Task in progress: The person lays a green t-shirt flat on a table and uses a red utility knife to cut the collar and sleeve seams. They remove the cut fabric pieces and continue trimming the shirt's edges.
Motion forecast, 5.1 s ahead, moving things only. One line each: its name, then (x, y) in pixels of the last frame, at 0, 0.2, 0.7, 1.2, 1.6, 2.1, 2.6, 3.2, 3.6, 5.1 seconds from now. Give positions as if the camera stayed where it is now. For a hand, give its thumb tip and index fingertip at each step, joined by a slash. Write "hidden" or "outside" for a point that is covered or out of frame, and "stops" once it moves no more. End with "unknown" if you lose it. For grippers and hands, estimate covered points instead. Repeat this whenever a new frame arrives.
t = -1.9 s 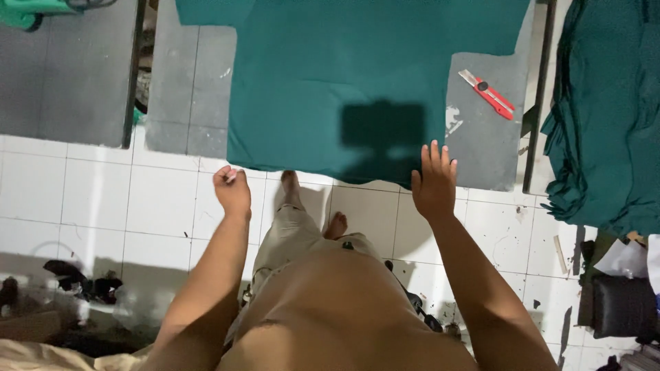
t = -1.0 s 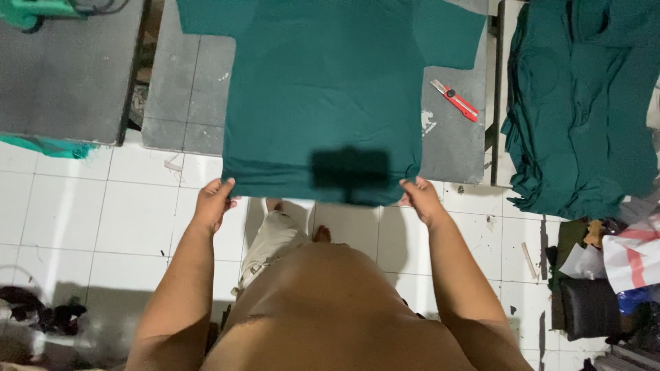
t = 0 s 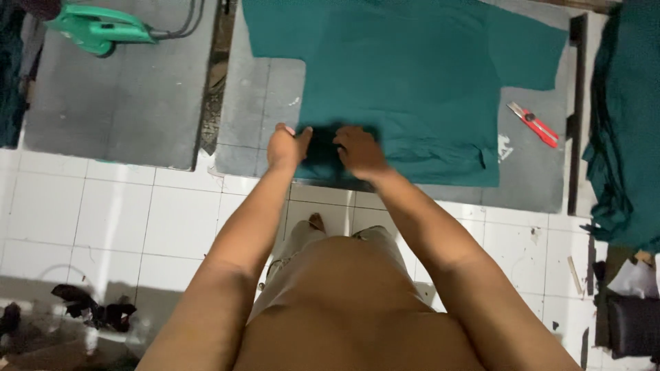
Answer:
green t-shirt: (402, 85) (399, 81) (415, 67) (414, 70) (414, 65) (419, 64) (420, 60) stops
left hand: (311, 128)/(296, 136) (305, 127)/(298, 135) (309, 132)/(305, 134) (307, 150)/(312, 152) (316, 144)/(316, 147) (315, 149)/(314, 150) (314, 147)/(314, 145) (319, 153)/(321, 151) (330, 145)/(319, 138) (316, 148)/(318, 143)
right hand: (341, 145)/(337, 141) (322, 140)/(318, 131) (318, 128)/(310, 117) (320, 131)/(319, 133) (326, 123)/(322, 126) (327, 122)/(323, 126) (338, 128)/(332, 124) (337, 138)/(333, 139) (335, 136)/(333, 140) (335, 143)/(331, 139)

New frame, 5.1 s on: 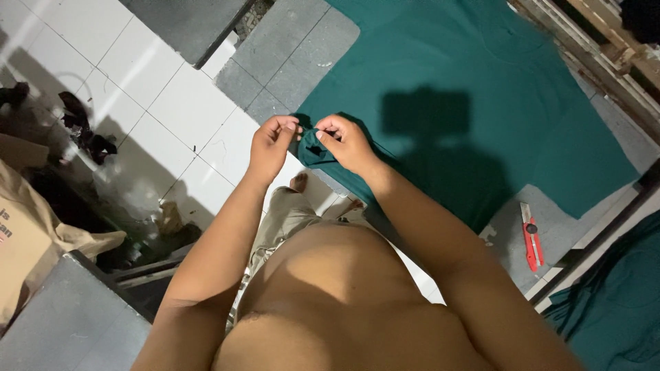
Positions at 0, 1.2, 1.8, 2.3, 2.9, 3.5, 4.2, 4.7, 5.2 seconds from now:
green t-shirt: (445, 103) (458, 110) (449, 111) (425, 108) (414, 124) (404, 133) (403, 129) (408, 131) (410, 134)
red utility knife: (531, 237) (531, 237) (523, 236) (314, 154) (275, 140) (269, 135) (258, 141) (280, 151) (278, 143)
left hand: (292, 126)/(297, 123) (309, 133)/(314, 135) (303, 129)/(305, 132) (285, 121)/(290, 125) (265, 105)/(269, 109) (264, 105)/(266, 110) (224, 69)/(229, 59) (282, 110)/(285, 106) (271, 102)/(273, 106)
right hand: (317, 133)/(316, 127) (461, 178)/(464, 171) (511, 245)/(524, 245) (318, 171)/(313, 166) (278, 154)/(274, 148) (269, 152)/(274, 138) (259, 153)/(261, 147) (281, 162)/(282, 157) (275, 156)/(276, 150)

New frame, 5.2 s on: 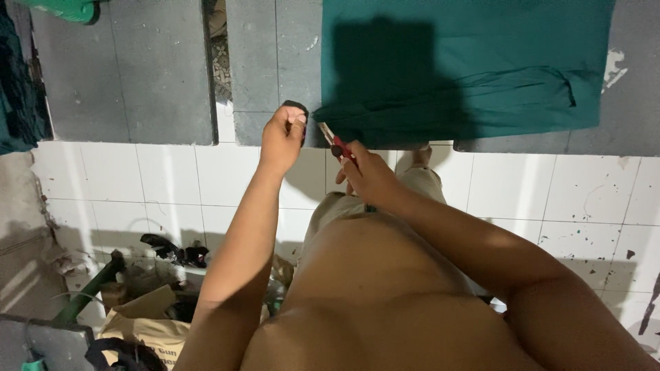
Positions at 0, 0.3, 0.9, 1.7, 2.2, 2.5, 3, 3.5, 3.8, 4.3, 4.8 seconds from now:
green t-shirt: (464, 26) (463, 25) (463, 25) (464, 26) (465, 25) (464, 23) (464, 17) (479, 3) (515, 2) (544, 11) (497, 18)
red utility knife: (339, 147) (342, 146) (333, 143) (329, 145) (316, 137) (321, 155) (402, 138) (591, 98) outside outside outside
left hand: (300, 116)/(304, 119) (312, 120)/(312, 121) (304, 122)/(311, 123) (305, 127)/(307, 127) (298, 128)/(299, 132) (288, 122)/(289, 127) (301, 187)/(296, 179) (312, 128)/(316, 122) (347, 128)/(344, 119) (451, 139)/(451, 135) (438, 116)/(437, 119)
right hand: (345, 161)/(339, 155) (347, 160)/(342, 154) (341, 158)/(335, 151) (336, 159)/(331, 151) (322, 152)/(318, 147) (328, 167)/(326, 163) (404, 154)/(402, 145) (572, 99)/(575, 109) outside (601, 99)/(617, 75) (580, 77)/(574, 71)

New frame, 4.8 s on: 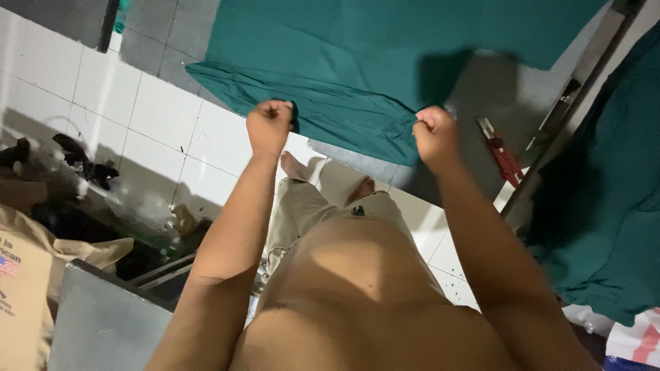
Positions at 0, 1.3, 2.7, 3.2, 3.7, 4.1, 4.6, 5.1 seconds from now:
green t-shirt: (349, 39) (353, 34) (362, 36) (357, 40) (352, 37) (350, 34) (321, 34) (294, 72)
left hand: (290, 106)/(290, 108) (412, 123)/(412, 121) (385, 151)/(381, 146) (387, 164)/(380, 160) (321, 126)/(314, 118) (194, 59)/(198, 64) (194, 85)/(191, 72) (170, 149)/(172, 142)
right hand: (416, 125)/(414, 118) (409, 133)/(417, 118) (414, 145)/(415, 142) (416, 149)/(415, 141) (418, 142)/(419, 136) (404, 144)/(410, 139) (405, 149)/(409, 151) (380, 235)/(383, 234)

